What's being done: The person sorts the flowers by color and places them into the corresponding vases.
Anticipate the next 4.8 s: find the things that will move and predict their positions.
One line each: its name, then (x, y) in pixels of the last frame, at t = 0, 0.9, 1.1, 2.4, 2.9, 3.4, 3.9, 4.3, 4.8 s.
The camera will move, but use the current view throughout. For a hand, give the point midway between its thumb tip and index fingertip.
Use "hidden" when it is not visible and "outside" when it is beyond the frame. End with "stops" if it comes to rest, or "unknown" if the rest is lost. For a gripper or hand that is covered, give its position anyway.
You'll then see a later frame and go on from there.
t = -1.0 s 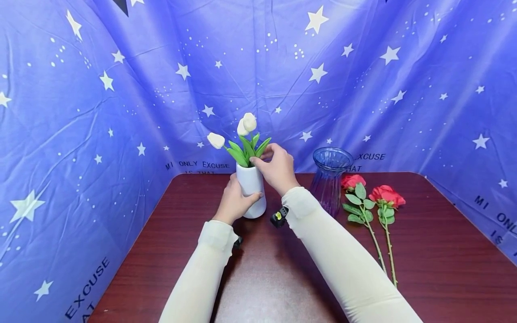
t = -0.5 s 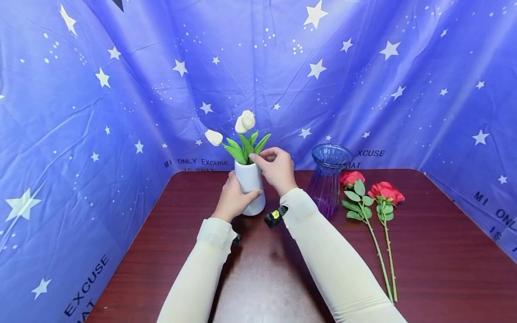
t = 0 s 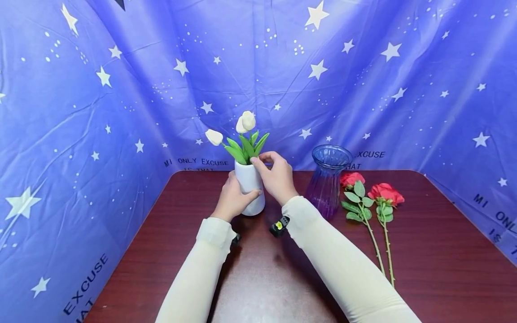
red rose with leafy stem: (362, 209) (362, 209) (362, 209) (362, 209) (368, 211) stops
left hand: (257, 181) (254, 203) (254, 212) (321, 174) (330, 177) stops
right hand: (262, 158) (279, 184) (288, 192) (360, 217) (371, 222) (378, 225) (379, 228) (380, 227) (379, 222)

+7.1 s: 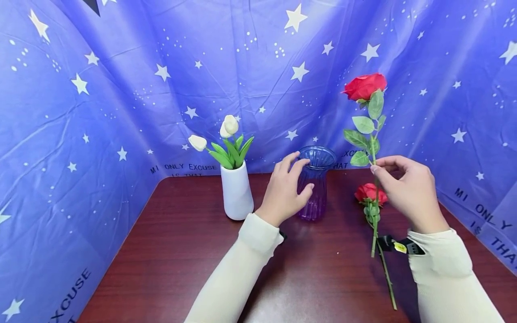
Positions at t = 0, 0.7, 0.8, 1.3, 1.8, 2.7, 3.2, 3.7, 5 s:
red rose with leafy stem: (373, 154) (391, 144) (393, 142) (401, 131) (439, 120) (457, 134) (445, 129) (406, 111) (338, 126)
right hand: (381, 165) (396, 156) (398, 155) (404, 141) (434, 131) (467, 129) (451, 125) (406, 113) (342, 133)

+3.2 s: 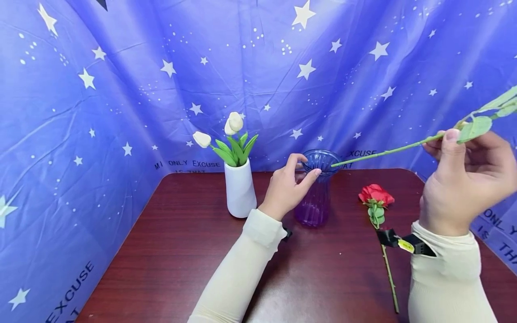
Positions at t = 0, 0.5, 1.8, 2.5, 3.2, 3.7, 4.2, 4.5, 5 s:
red rose with leafy stem: (456, 131) (415, 112) (344, 125) (328, 139) (323, 149) (321, 149) (310, 147) stops
right hand: (463, 127) (415, 114) (348, 133) (334, 146) (330, 157) (330, 158) (329, 157) (330, 156) (332, 155)

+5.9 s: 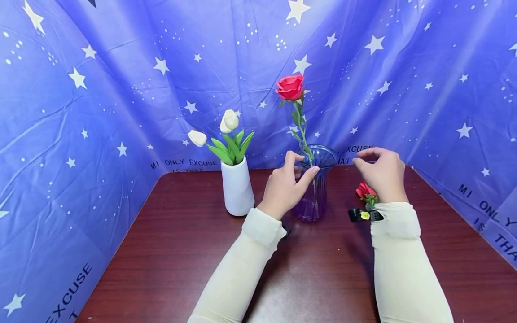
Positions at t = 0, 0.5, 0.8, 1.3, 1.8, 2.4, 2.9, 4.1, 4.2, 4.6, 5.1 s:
red rose with leafy stem: (370, 205) (370, 205) (370, 205) (370, 208) (370, 206) (368, 208) (369, 209) hidden hidden (372, 197) (372, 184)
right hand: (363, 155) (372, 182) (378, 195) (378, 202) (379, 206) (377, 211) (380, 211) unknown

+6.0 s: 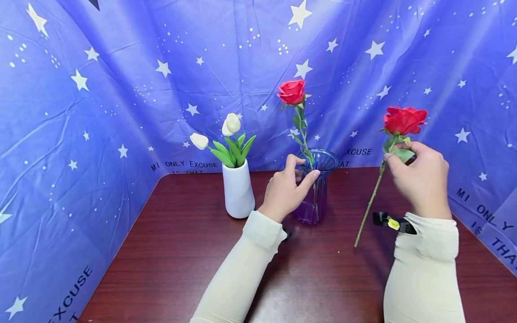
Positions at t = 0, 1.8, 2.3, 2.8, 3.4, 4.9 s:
red rose with leafy stem: (382, 170) (464, 143) (460, 139) (455, 136) (407, 136) (341, 151)
right hand: (400, 151) (510, 130) unknown

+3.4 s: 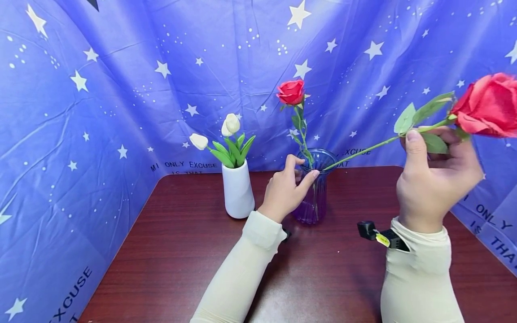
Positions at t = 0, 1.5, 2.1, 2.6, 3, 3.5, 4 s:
red rose with leafy stem: (406, 135) (341, 151) (331, 158) (324, 163) (325, 163) (325, 164) hidden
right hand: (426, 129) (356, 142) (346, 148) (340, 153) (339, 151) (342, 148) unknown

